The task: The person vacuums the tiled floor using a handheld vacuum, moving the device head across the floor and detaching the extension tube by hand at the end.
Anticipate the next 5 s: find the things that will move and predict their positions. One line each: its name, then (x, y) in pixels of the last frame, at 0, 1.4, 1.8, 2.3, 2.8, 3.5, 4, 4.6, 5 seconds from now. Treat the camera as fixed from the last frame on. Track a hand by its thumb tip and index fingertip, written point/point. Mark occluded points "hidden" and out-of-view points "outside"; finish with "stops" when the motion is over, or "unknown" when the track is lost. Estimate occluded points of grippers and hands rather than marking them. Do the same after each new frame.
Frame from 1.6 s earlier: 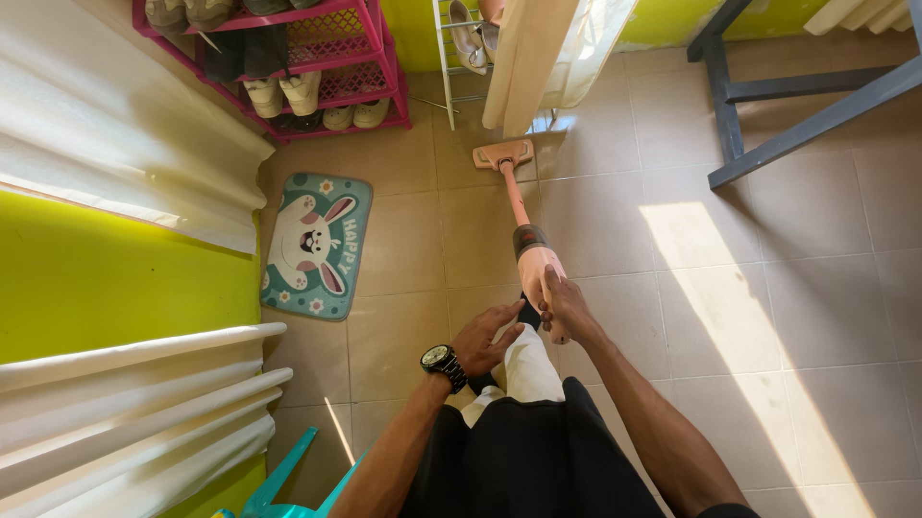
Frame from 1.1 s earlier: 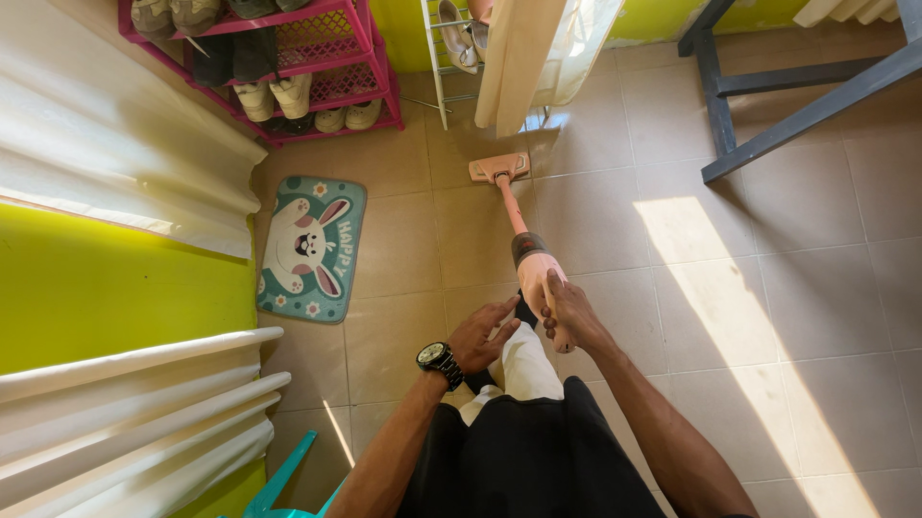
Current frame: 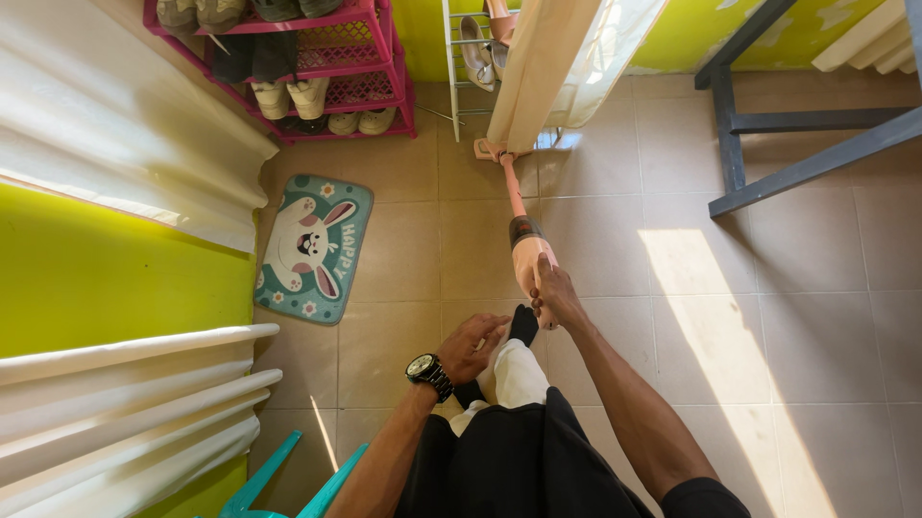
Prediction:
pink stick vacuum cleaner: (523, 229) (522, 277) (527, 274) (530, 249) (531, 229) (530, 247) (509, 283) (493, 280) (502, 250)
left hand: (501, 330)/(509, 317) (504, 366)/(506, 350) (506, 358)/(506, 342) (509, 344)/(510, 328) (511, 336)/(507, 318) (503, 347)/(501, 327) (504, 385)/(497, 331) (493, 381)/(494, 330) (494, 348)/(490, 306)
right hand: (544, 253)/(536, 277) (543, 305)/(533, 326) (549, 299)/(539, 321) (550, 275)/(542, 297) (552, 251)/(544, 273) (544, 272)/(540, 292) (524, 311)/(516, 329) (507, 305)/(496, 327) (514, 278)/(505, 300)

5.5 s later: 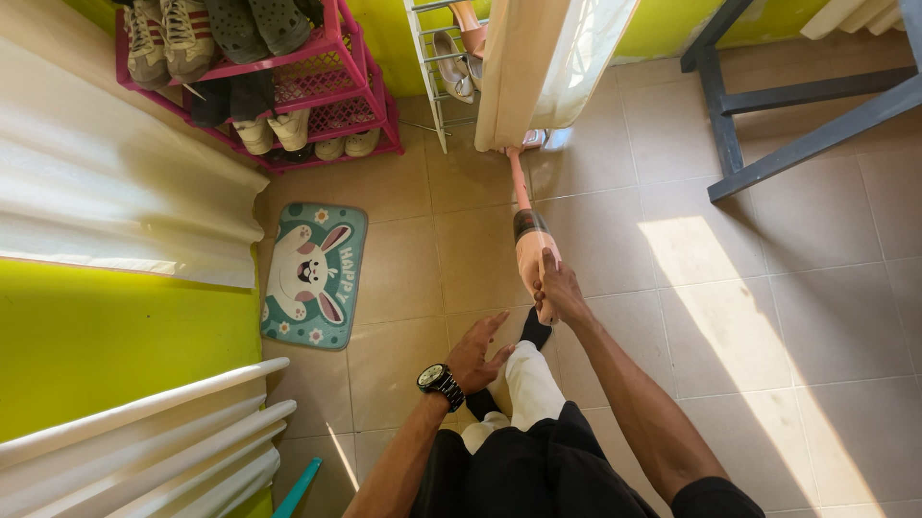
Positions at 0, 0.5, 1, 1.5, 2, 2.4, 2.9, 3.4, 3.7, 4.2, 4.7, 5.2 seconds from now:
pink stick vacuum cleaner: (527, 223) (536, 228) (533, 261) (539, 293) (541, 318) (539, 311) (536, 290) (536, 271) (542, 287) (556, 336) (555, 359) (565, 350)
left hand: (512, 351)/(504, 312) (510, 356)/(505, 317) (514, 375)/(509, 336) (512, 400)/(522, 362) (528, 414)/(540, 375) (532, 410)/(543, 375) (529, 396)/(535, 352) (526, 388)/(531, 348) (530, 401)/(537, 363) (548, 438)/(557, 391) (574, 483)/(589, 410) (574, 452)/(595, 398)
right hand: (547, 249)/(539, 270) (558, 252)/(546, 276) (554, 290)/(543, 312) (569, 324)/(553, 345) (567, 348)/(555, 371) (563, 342)/(551, 364) (556, 318)/(548, 342) (554, 296)/(548, 319) (564, 315)/(557, 337) (580, 370)/(572, 392) (583, 393)/(569, 413) (594, 387)/(583, 409)

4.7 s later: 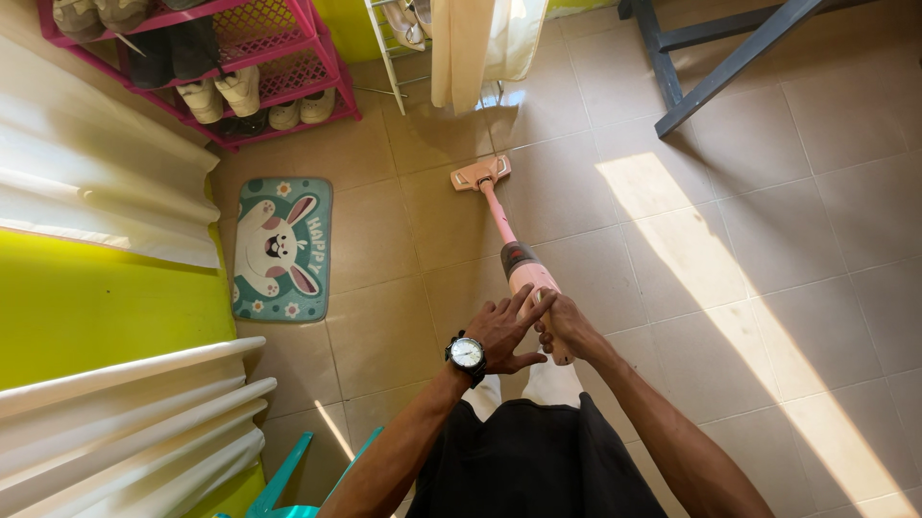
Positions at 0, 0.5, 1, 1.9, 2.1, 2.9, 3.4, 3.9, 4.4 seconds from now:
pink stick vacuum cleaner: (516, 256) (525, 246) (546, 225) (585, 230) (588, 230) (556, 207) (531, 184) (526, 167) (540, 188)
left hand: (544, 363)/(551, 292) (543, 340)/(556, 284) (568, 318)/(566, 269) (646, 317)/(625, 251) (654, 316)/(631, 250) (612, 287)/(592, 227) (575, 267)/(565, 221) (565, 269)/(551, 226) (575, 278)/(559, 236)
right hand: (547, 288)/(536, 310) (555, 278)/(548, 302) (570, 254)/(568, 274) (607, 253)/(604, 271) (614, 251)/(614, 274) (582, 226)/(583, 254) (560, 200)/(560, 225) (556, 180)/(556, 204) (571, 203)/(570, 227)

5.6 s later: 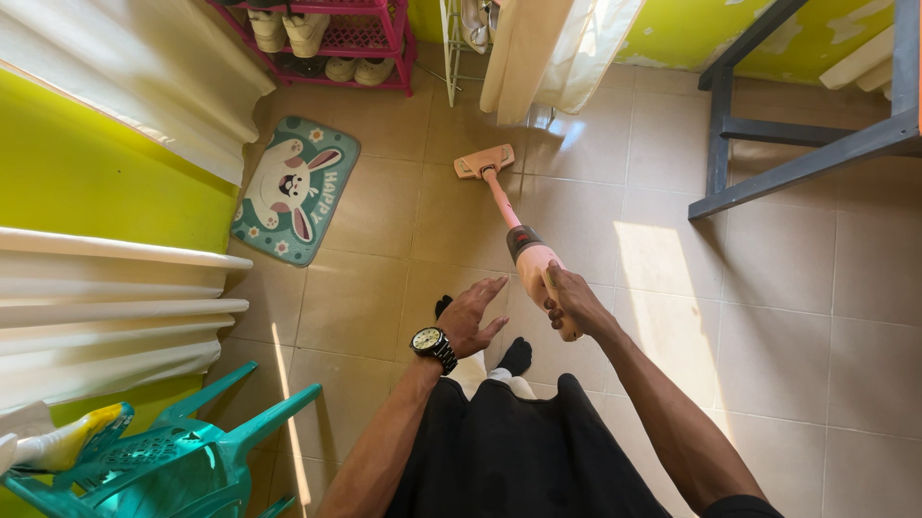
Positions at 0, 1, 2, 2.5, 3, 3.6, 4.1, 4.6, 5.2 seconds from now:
pink stick vacuum cleaner: (521, 239) (484, 181) (513, 200) (543, 226) (543, 218) (524, 194) (529, 200) (541, 222) (547, 227)
left hand: (504, 321)/(504, 275) (461, 284)/(459, 241) (526, 293)/(509, 246) (580, 308)/(558, 251) (569, 300)/(547, 250) (553, 293)/(529, 247) (550, 289)/(529, 244) (558, 298)/(538, 251) (565, 300)/(544, 254)
right hand: (554, 261)/(545, 286) (504, 203)/(501, 227) (542, 225)/(533, 251) (577, 243)/(571, 271) (572, 233)/(572, 262) (550, 205)/(552, 233) (557, 216)/(558, 243) (572, 239)/(571, 268) (581, 242)/(584, 273)

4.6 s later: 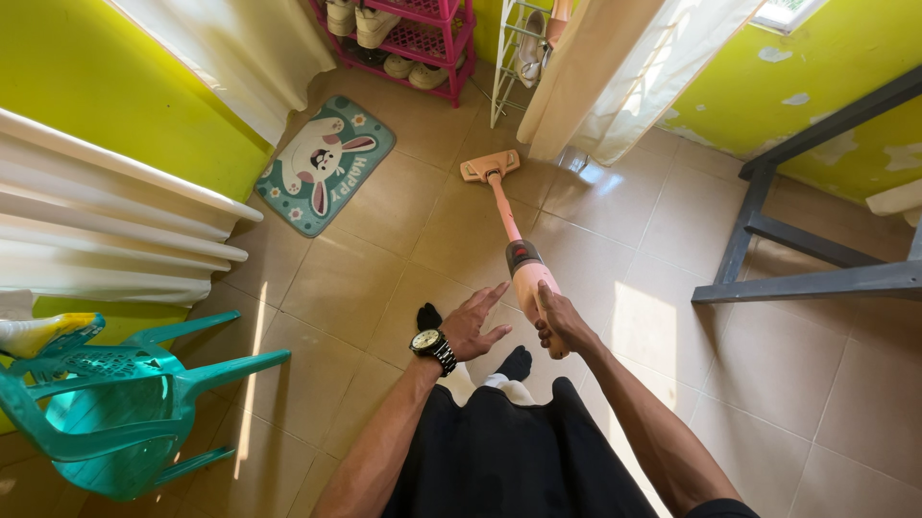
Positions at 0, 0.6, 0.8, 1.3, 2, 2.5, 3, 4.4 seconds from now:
pink stick vacuum cleaner: (521, 255) (524, 262) (522, 251) (508, 223) (505, 216) (523, 245) (542, 270) (484, 196)
left hand: (508, 331)/(505, 281) (514, 335)/(511, 286) (508, 330)/(506, 282) (492, 308)/(492, 264) (483, 295)/(481, 250) (515, 315)/(509, 268) (538, 333)/(529, 284) (518, 259)/(493, 207)
right hand: (544, 280)/(536, 308) (550, 287)/(545, 316) (548, 277)/(540, 305) (532, 249)/(525, 278) (526, 241)/(520, 269) (552, 269)/(545, 298) (578, 285)/(574, 313) (513, 217)/(510, 243)

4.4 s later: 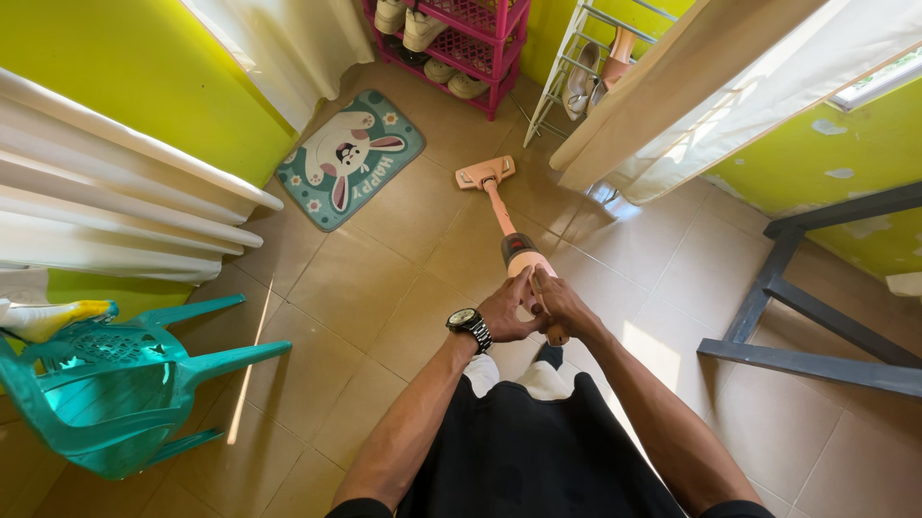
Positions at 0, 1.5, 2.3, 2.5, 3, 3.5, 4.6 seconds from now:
pink stick vacuum cleaner: (517, 248) (537, 226) (524, 213) (519, 203) (513, 186) (519, 199) (510, 196)
left hand: (549, 322)/(527, 263) (607, 305)/(557, 237) (593, 289)/(547, 222) (585, 274)/(542, 210) (571, 262)/(531, 198) (581, 271)/(542, 206) (585, 266)/(534, 205)
right hand: (542, 269)/(534, 293) (564, 243)/(560, 262) (554, 229)/(553, 251) (550, 215)/(548, 238) (540, 204)/(539, 227) (549, 225)/(547, 238) (543, 212)/(537, 236)

